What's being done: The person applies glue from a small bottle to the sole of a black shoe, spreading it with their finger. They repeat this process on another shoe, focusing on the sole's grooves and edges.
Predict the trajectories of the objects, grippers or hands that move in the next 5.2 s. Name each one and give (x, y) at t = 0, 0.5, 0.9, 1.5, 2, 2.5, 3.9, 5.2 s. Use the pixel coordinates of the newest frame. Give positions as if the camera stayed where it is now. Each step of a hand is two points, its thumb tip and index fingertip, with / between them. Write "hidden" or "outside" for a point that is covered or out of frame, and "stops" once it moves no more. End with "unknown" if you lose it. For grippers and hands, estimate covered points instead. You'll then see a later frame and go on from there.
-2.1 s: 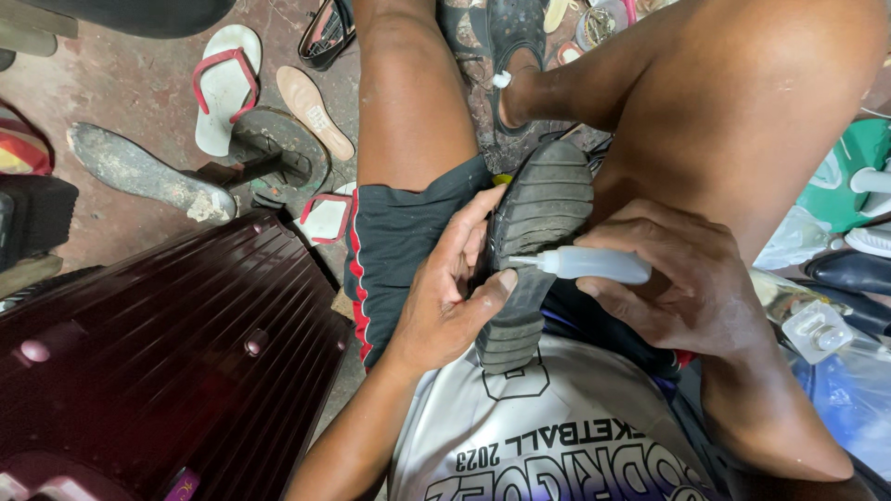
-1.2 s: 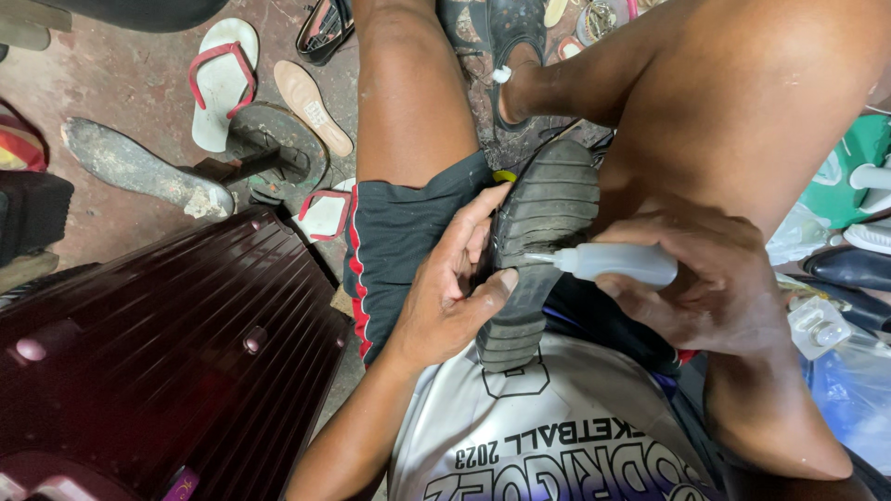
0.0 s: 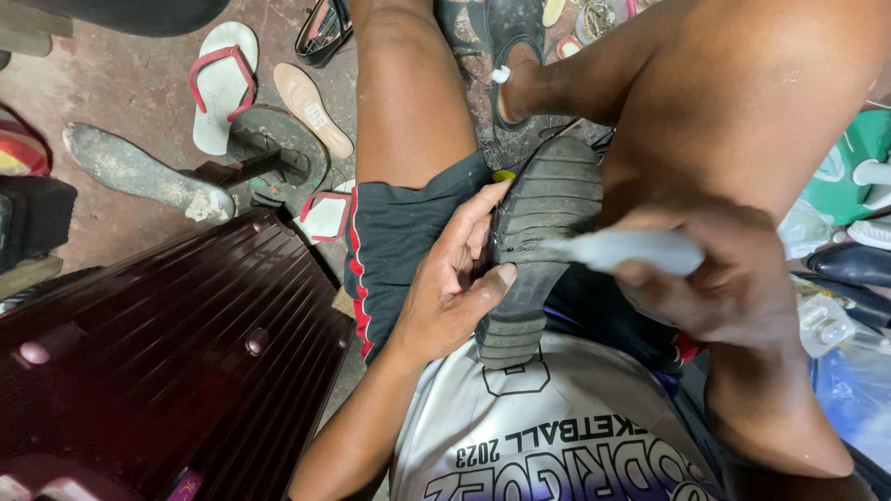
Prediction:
black strap shoe with ridged sole: (536, 252) (563, 275) (556, 284) (557, 270) (517, 230) (505, 185) (405, 160) (483, 160)
small translucent glue bottle: (638, 252) (658, 131) (619, 167) (634, 131) (737, 154) (619, 214) (516, 101) (599, 98)
left hand: (508, 279)/(506, 183) (522, 279)/(537, 199) (522, 279)/(538, 204) (521, 272)/(536, 190) (470, 232)/(484, 127) (487, 212)/(399, 102) (389, 217)/(338, 91) (427, 165)/(443, 63)
right hand: (616, 263)/(624, 230) (658, 149)/(664, 111) (608, 179)/(627, 148) (635, 152)/(641, 120) (704, 182)/(724, 121) (570, 248)/(570, 203) (455, 142)/(470, 102) (530, 120)/(554, 85)

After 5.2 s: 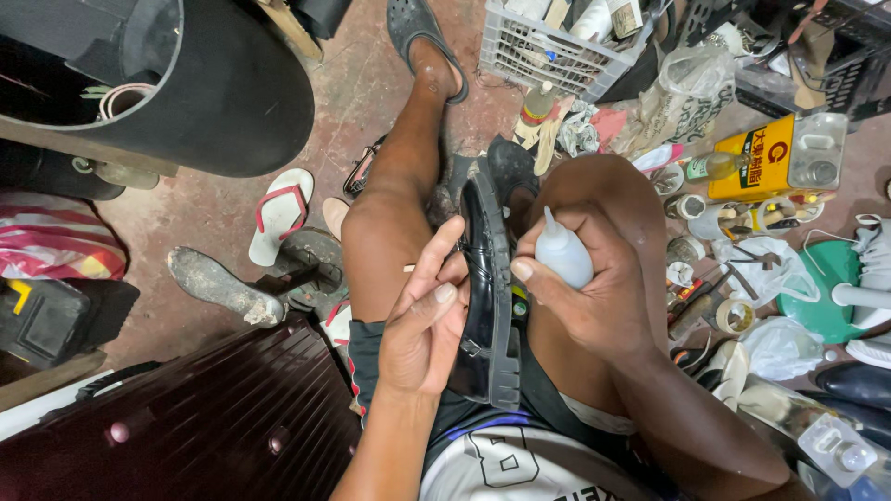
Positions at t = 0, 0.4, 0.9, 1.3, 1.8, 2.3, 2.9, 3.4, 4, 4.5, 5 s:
black strap shoe with ridged sole: (487, 289) (469, 288) (401, 327) (410, 318) (411, 282) (434, 264) (430, 266) (429, 267) (432, 272) (432, 273) (424, 267)
small translucent glue bottle: (562, 253) (571, 255) (577, 259) (532, 270) (529, 294) (554, 286) (550, 286) (551, 287) (551, 291) (548, 298) (537, 316)
left hand: (448, 293)/(460, 223) (401, 287)/(425, 227) (324, 301)/(360, 256) (302, 315)/(352, 230) (288, 293)/(354, 191) (347, 229)/(378, 201) (333, 229)/(365, 200) (323, 230)/(355, 199) (319, 222)/(361, 205) (310, 217)/(369, 207) (303, 234)/(369, 218)
right hand: (519, 265)/(532, 244) (534, 267)/(542, 247) (542, 272)/(551, 251) (505, 287)/(508, 274) (496, 341)/(510, 305) (513, 333)/(537, 298) (511, 330)/(532, 298) (509, 332)/(535, 298) (509, 336)/(536, 302) (506, 334)/(529, 302) (490, 332)/(521, 305)

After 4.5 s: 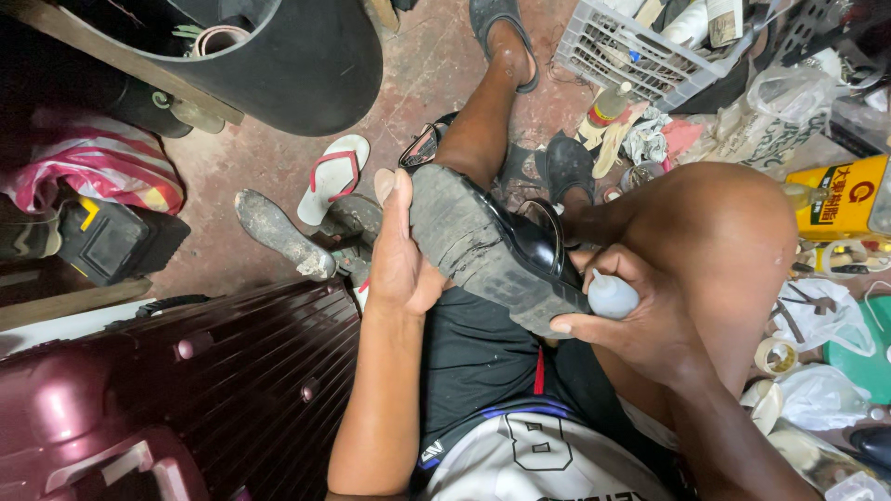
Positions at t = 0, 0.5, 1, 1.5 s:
black strap shoe with ridged sole: (498, 250) (493, 243) (519, 240) (497, 234)
small translucent glue bottle: (611, 295) (602, 310) (601, 312) (621, 309)
left hand: (392, 175)/(448, 175) (378, 192)/(445, 186) (433, 200)/(464, 185) (403, 203)/(441, 170)

